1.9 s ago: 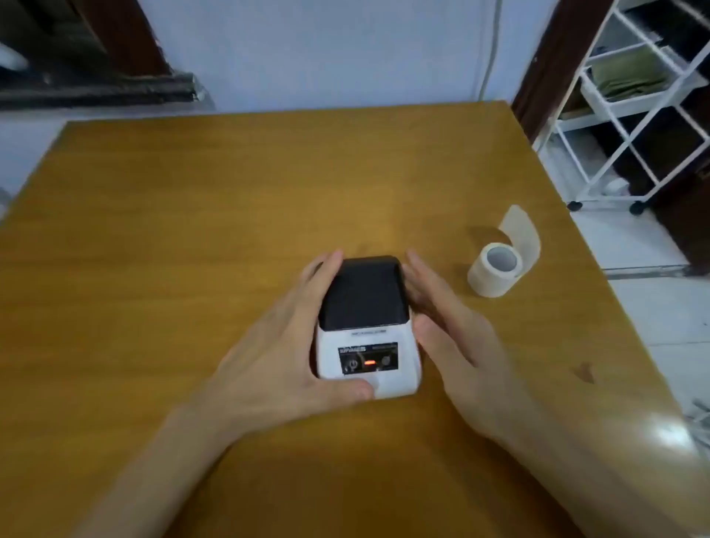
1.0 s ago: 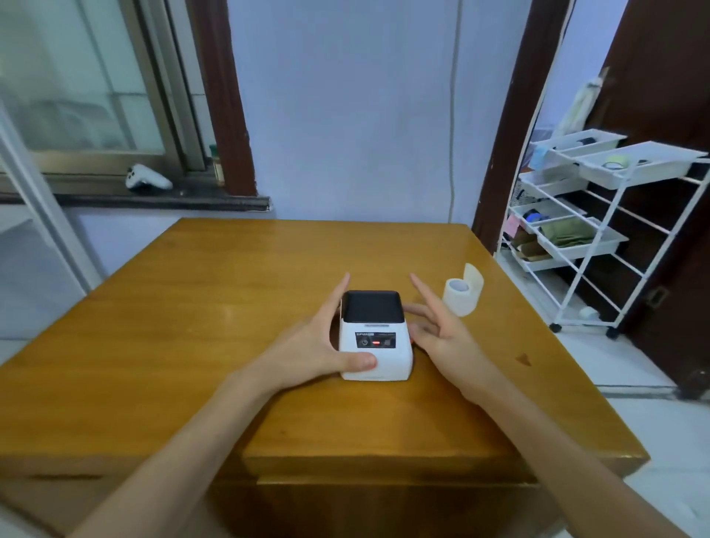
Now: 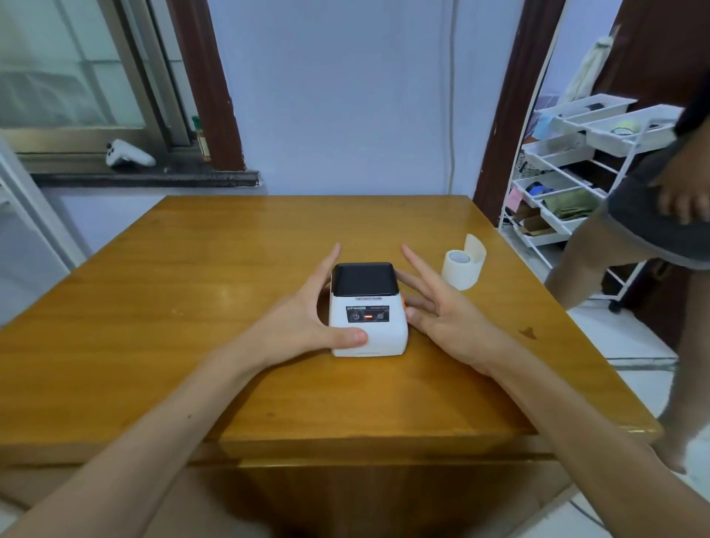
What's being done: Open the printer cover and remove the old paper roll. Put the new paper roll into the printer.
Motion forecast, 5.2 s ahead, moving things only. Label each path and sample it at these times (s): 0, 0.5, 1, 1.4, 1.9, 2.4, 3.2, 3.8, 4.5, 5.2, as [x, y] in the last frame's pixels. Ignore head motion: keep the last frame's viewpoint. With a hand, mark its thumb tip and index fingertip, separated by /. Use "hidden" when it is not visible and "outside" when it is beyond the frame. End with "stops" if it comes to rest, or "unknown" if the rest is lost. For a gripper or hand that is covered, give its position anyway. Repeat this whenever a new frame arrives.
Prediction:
white label printer with black cover: [367, 310] [367, 309] [377, 322] [378, 319] [377, 316] [376, 312] stops
thin white paper roll: hidden hidden [374, 309] [374, 309] [374, 309] [374, 309] [371, 311] [374, 283] [458, 293] [459, 298]
left hand: [375, 339]/[346, 239] [375, 340]/[344, 235] [385, 375]/[353, 248] [388, 381]/[340, 242] [384, 383]/[347, 246] [384, 383]/[348, 247] [383, 381]/[348, 247] stops
right hand: [404, 312]/[402, 245] [396, 293]/[398, 243] [398, 286]/[386, 266] [396, 241]/[387, 273] [403, 225]/[371, 250] [407, 264]/[401, 255] [364, 318]/[363, 309] [374, 290]/[365, 288] [457, 302]/[458, 297] [442, 263]/[465, 254]

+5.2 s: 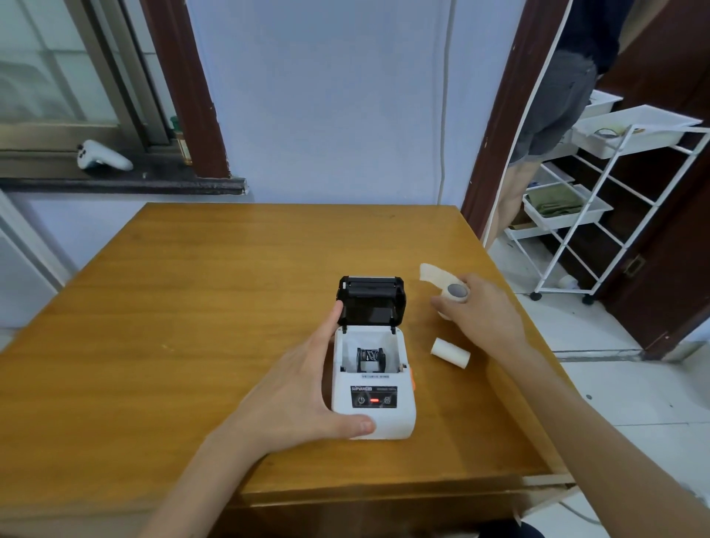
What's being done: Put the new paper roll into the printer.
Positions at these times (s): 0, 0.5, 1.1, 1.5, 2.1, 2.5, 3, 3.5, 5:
thick white paper roll with loose end: [454, 298] [457, 297] [455, 304] [441, 309] [392, 329] [372, 331] [365, 331] [367, 338] [367, 326]
left hand: [375, 431]/[339, 296] [376, 432]/[341, 298] [375, 431]/[343, 300] [370, 399]/[338, 296] [404, 372]/[389, 300] [386, 352]/[366, 313] [364, 347]/[364, 313] [365, 353]/[364, 318] [357, 338]/[360, 313]
right hand: [433, 295]/[455, 284] [440, 282]/[442, 278] [455, 276]/[439, 292] [438, 282]/[422, 296] [400, 298]/[376, 303] [383, 299]/[358, 305] [378, 323]/[361, 309] [369, 318]/[352, 329] [372, 306]/[354, 315]

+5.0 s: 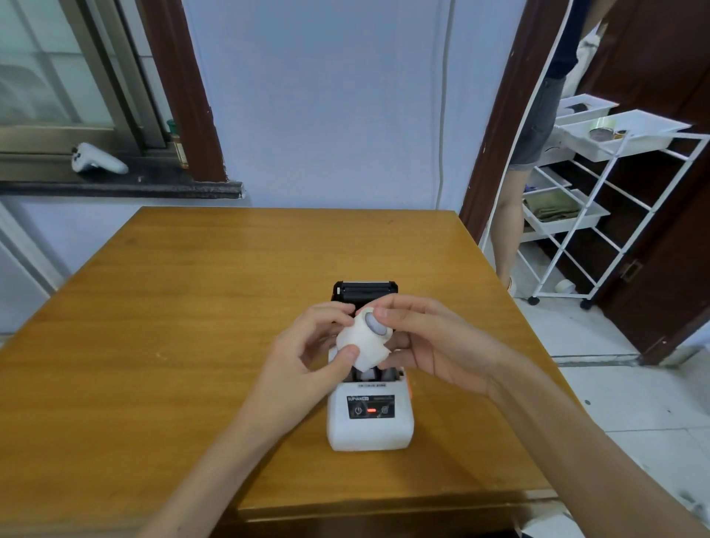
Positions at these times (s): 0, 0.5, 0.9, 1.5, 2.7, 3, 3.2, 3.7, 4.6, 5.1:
thick white paper roll with loose end: [365, 338] [358, 336] [359, 346] [360, 345] [367, 343] [367, 346] [367, 349] [369, 359] [372, 362] [372, 365]
left hand: [355, 349]/[358, 323] [355, 346]/[365, 307] [358, 358]/[359, 313] [359, 356]/[356, 314] [366, 345]/[364, 311] [371, 353]/[377, 325] [367, 352]/[373, 327] [369, 357]/[372, 339] [369, 357]/[373, 350] [367, 356]/[372, 356]
right hand: [370, 316]/[352, 324] [390, 321]/[369, 297] [406, 363]/[382, 364] [388, 391]/[371, 359] [380, 460]/[373, 363] [383, 459]/[372, 354] [382, 458]/[370, 360] [383, 461]/[377, 359] stops

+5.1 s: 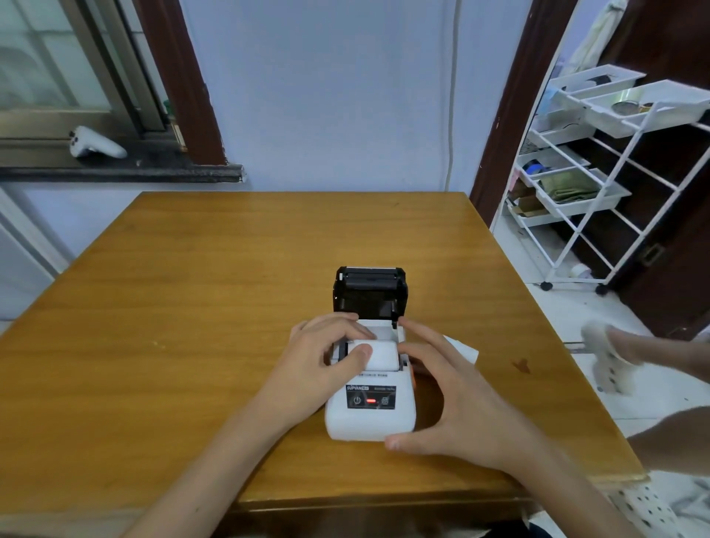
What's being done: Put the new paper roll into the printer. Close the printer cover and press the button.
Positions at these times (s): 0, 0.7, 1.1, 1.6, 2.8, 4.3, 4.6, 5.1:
left hand: [369, 345]/[375, 346] [370, 349]/[380, 322] [369, 354]/[381, 337] [372, 352]/[385, 348] [375, 375]/[355, 280] [358, 345]/[373, 315] [361, 345]/[377, 316] [371, 432]/[345, 309]
right hand: [383, 454]/[381, 348] [383, 451]/[385, 348] [383, 451]/[384, 351] [384, 451]/[385, 347] [406, 308]/[384, 299] [389, 338]/[377, 342] [389, 343]/[380, 344] [393, 374]/[388, 325]

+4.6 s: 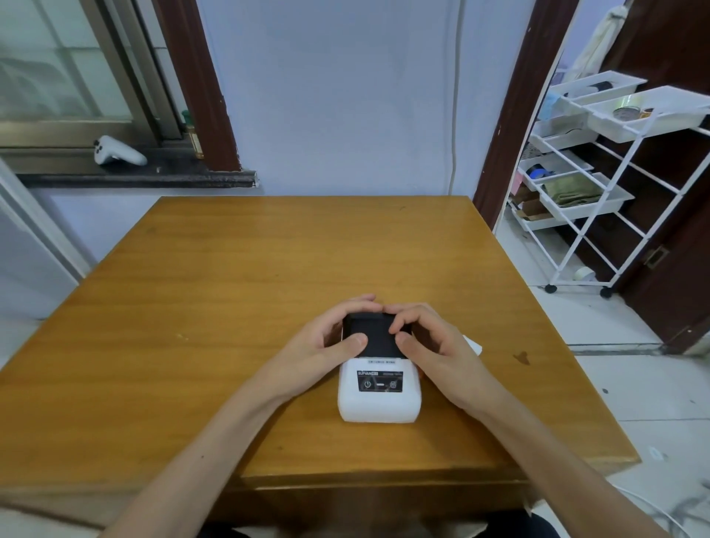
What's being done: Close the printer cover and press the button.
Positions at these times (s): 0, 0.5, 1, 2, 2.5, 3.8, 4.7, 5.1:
left hand: [372, 336]/[385, 310] [381, 413]/[356, 303] [386, 424]/[353, 304] [384, 429]/[351, 305] [383, 426]/[356, 308] stops
right hand: [397, 335]/[389, 336] [401, 362]/[396, 317] [392, 381]/[405, 314] [392, 373]/[415, 304] [391, 371]/[414, 304] [393, 378]/[410, 308] [392, 374]/[407, 306] [387, 381]/[406, 309]

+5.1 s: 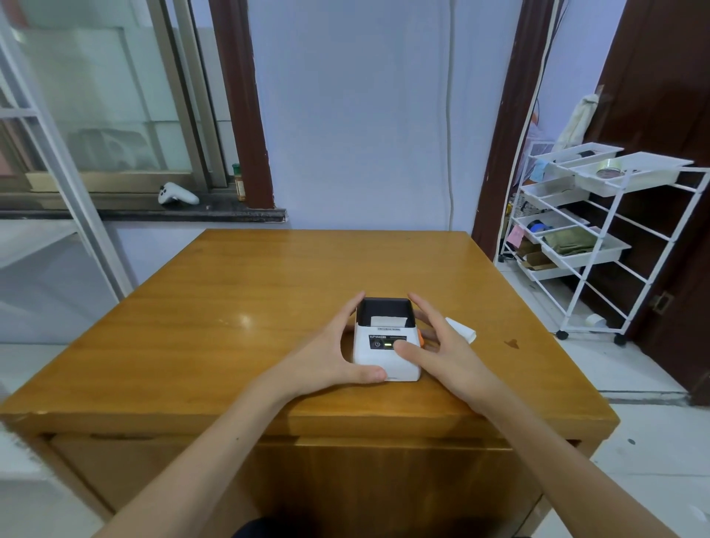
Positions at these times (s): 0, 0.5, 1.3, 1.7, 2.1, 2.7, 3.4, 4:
right hand: [392, 341]/[408, 290] [387, 358]/[408, 291] stops

